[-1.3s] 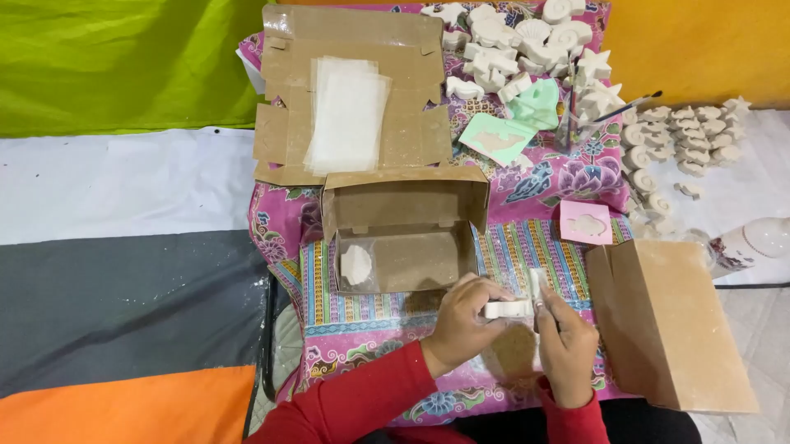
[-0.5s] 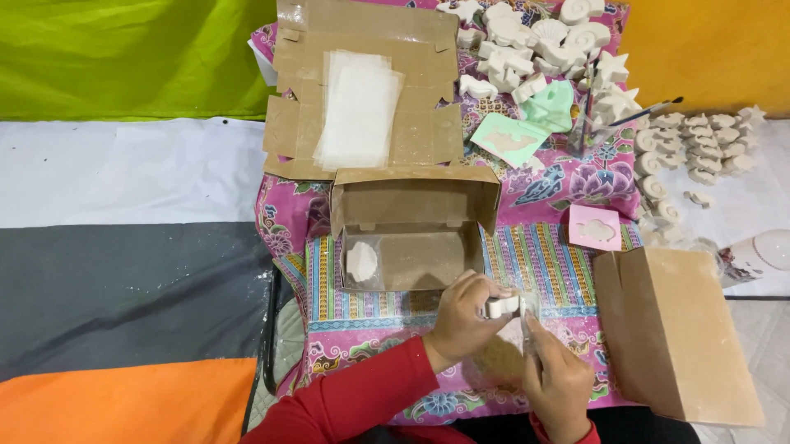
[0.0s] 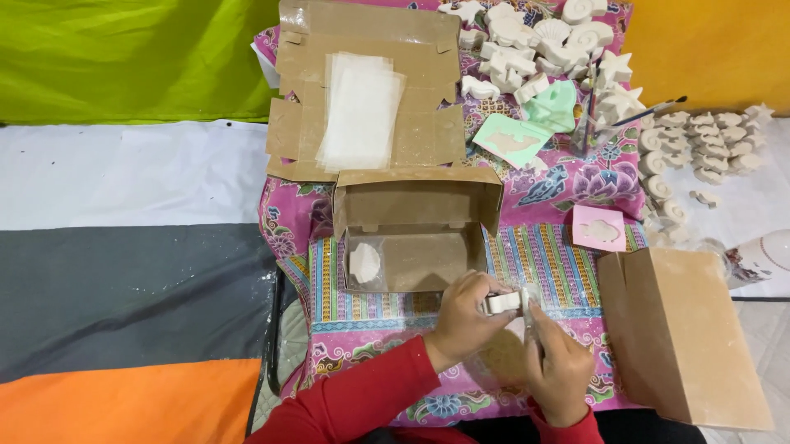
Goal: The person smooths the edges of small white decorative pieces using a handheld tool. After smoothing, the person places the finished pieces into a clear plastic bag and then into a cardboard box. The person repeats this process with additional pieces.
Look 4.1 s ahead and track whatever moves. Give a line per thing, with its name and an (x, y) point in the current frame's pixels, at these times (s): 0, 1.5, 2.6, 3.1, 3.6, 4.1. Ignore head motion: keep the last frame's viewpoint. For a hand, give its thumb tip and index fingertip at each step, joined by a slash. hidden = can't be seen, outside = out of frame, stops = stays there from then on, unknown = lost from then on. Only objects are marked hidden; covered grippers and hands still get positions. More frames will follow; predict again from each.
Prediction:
white utility knife: (530, 323) (533, 309) (519, 311) (516, 308) (524, 296) (526, 305)
left hand: (518, 309)/(504, 300) (518, 304)/(500, 301) (512, 297)/(495, 278) (513, 298)/(492, 279) (513, 302)/(488, 272) (513, 302)/(487, 271)
right hand: (536, 327)/(530, 308) (535, 318)/(536, 300) (521, 316)/(517, 305) (520, 311)/(518, 298) (526, 302)/(528, 284) (524, 314)/(524, 297)

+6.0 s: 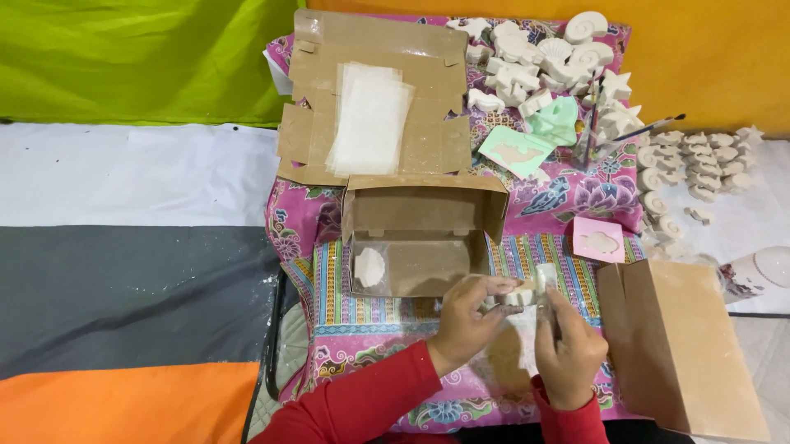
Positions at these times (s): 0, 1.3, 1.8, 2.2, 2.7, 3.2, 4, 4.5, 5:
white plaster sea-creature figure: (520, 296) (513, 297) (507, 293) (508, 294) (506, 293) (509, 297) (507, 291) (494, 288) (507, 294)
white utility knife: (546, 303) (534, 300) (532, 305) (534, 305) (536, 309) (538, 318) (544, 315) (527, 309) (535, 309)
left hand: (513, 304)/(511, 291) (516, 308)/(511, 289) (517, 306)/(503, 283) (519, 307)/(505, 285) (518, 306)/(502, 283) (517, 310)/(506, 288) (517, 304)/(497, 283) (506, 294)/(504, 270) (490, 281)/(512, 274)
right hand: (551, 306)/(551, 291) (541, 306)/(540, 286) (535, 305)/(531, 285) (537, 302)/(529, 282) (540, 304)/(533, 306) (537, 308)/(549, 288) (548, 298)/(559, 279) (526, 302)/(538, 289) (537, 303)/(548, 289)

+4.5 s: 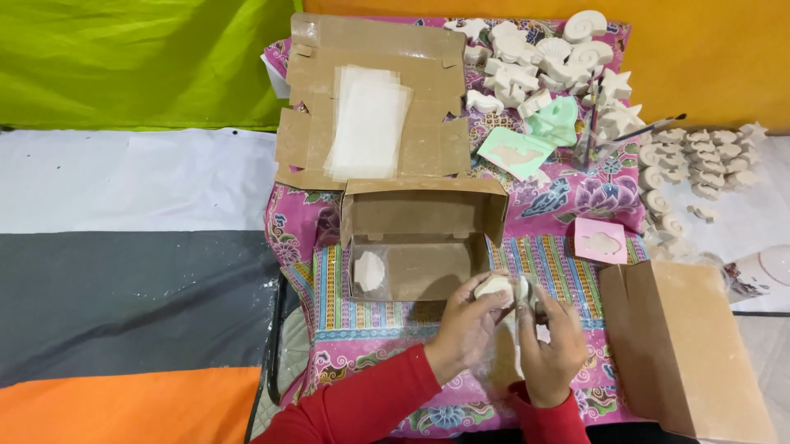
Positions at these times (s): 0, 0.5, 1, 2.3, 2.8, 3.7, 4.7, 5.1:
white plaster sea-creature figure: (494, 290) (507, 296) (514, 290) (506, 291) (518, 299) (543, 315) (531, 325) (517, 321)
white utility knife: (527, 311) (536, 310) (502, 324) (542, 311) (540, 325) (537, 357) stops
left hand: (506, 296)/(504, 271) (490, 282)/(513, 275) (487, 280)/(495, 305) (484, 279)/(509, 271) (512, 298)/(533, 291) (542, 343)/(536, 281) (531, 339)/(531, 311) (521, 325)/(525, 307)
right hand: (526, 303)/(539, 291) (538, 305)/(549, 290) (498, 324)/(504, 307) (541, 307)/(548, 291) (518, 293)/(524, 254) (540, 314)/(550, 288) (581, 276)/(560, 273) (540, 299)/(533, 286)

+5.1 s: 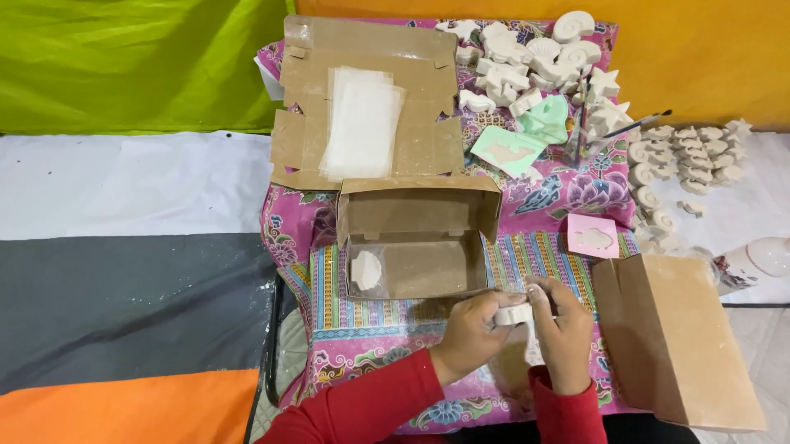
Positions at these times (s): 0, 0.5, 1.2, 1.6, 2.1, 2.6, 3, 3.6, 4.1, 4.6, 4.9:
white plaster sea-creature figure: (513, 314) (503, 313) (514, 306) (517, 306) (518, 310) (516, 312) (494, 284) (505, 314) (523, 322) (509, 309) (508, 315)
left hand: (518, 318)/(521, 300) (500, 315)/(508, 302) (508, 306)/(516, 284) (515, 310)/(514, 291) (524, 321)/(526, 307) (519, 311)/(521, 296) (499, 289)/(491, 277) (510, 300)/(516, 278) (486, 281)/(489, 244) (370, 93)/(350, 80) (367, 102)/(351, 85)
right hand: (536, 292)/(528, 279) (524, 278)/(519, 256) (523, 306)/(517, 287) (530, 296)/(508, 303) (553, 293)/(516, 310) (539, 288)/(508, 306) (513, 308)/(512, 290) (516, 308)/(519, 301) (519, 324)/(525, 286) (503, 320)/(505, 288) (505, 339)/(505, 302)

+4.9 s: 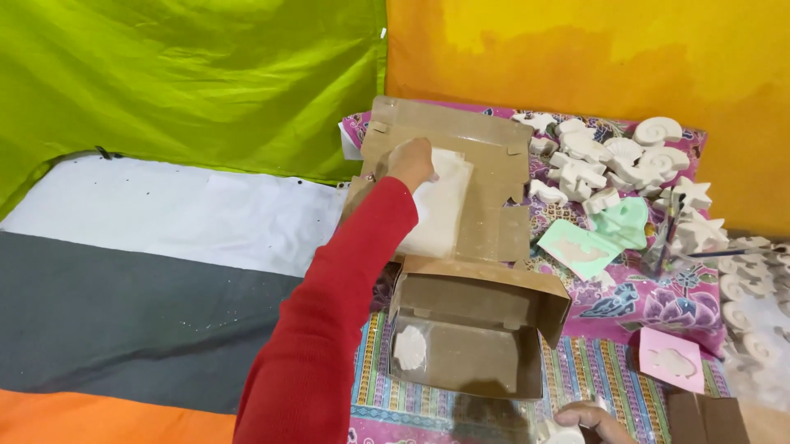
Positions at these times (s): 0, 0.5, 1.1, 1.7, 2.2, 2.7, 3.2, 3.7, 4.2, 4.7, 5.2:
white plaster sea-creature figure: (562, 434) (555, 438) (571, 420) (624, 405) outside outside outside outside outside outside outside
clear plastic bag: (434, 203) (434, 186) (457, 143) (540, 371) outside outside outside outside outside outside outside
left hand: (437, 180)/(424, 162) (431, 139)/(426, 146) (467, 126)/(438, 122) (588, 356)/(540, 326) (539, 422)/(559, 411) (560, 405)/(492, 404) (534, 419)/(551, 417) outside outside outside/(573, 438) outside/(615, 405)
right hand: outside/(559, 416) outside/(550, 415) (564, 425)/(581, 387) (620, 426)/(634, 352) outside/(576, 437) outside outside outside outside outside outside

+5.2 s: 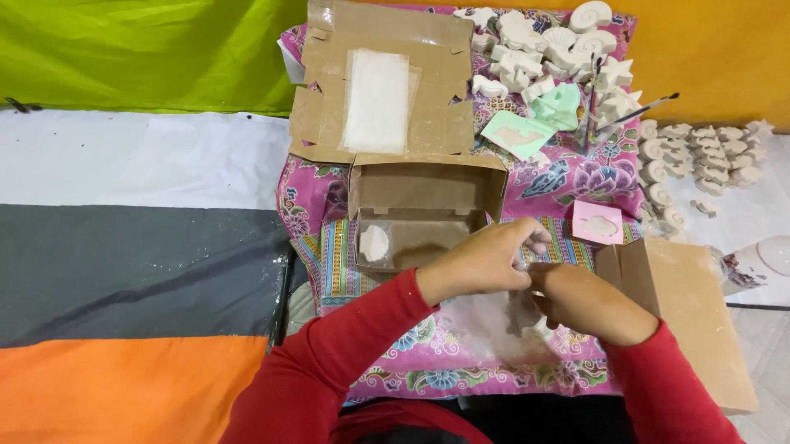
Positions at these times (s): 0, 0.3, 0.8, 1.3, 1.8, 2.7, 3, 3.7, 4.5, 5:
white plaster sea-creature figure: (539, 307) (541, 313) (541, 300) (528, 276) (506, 269) (489, 277) (474, 285) (487, 284) (495, 282) (512, 277)
clear plastic bag: (500, 321) (513, 314) (519, 308) (520, 278) (529, 239) (550, 255) (517, 272) (527, 280) (535, 286) (543, 286)
left hand: (521, 278)/(543, 242) (530, 283)/(539, 250) (525, 272)/(523, 271) (507, 250)/(511, 251) (504, 215)/(506, 217) (496, 304)/(487, 245) (453, 257)/(466, 269) (464, 246)/(486, 257) (491, 300)/(493, 265) (485, 291)/(501, 257)
right hand: (540, 300)/(535, 303) (551, 304)/(533, 306) (554, 269)/(562, 276) (546, 277)/(549, 274) (552, 281)/(573, 230) (512, 289)/(538, 289) (561, 293)/(576, 269) (547, 294)/(527, 293) (541, 305)/(550, 329) (546, 298)/(547, 289)

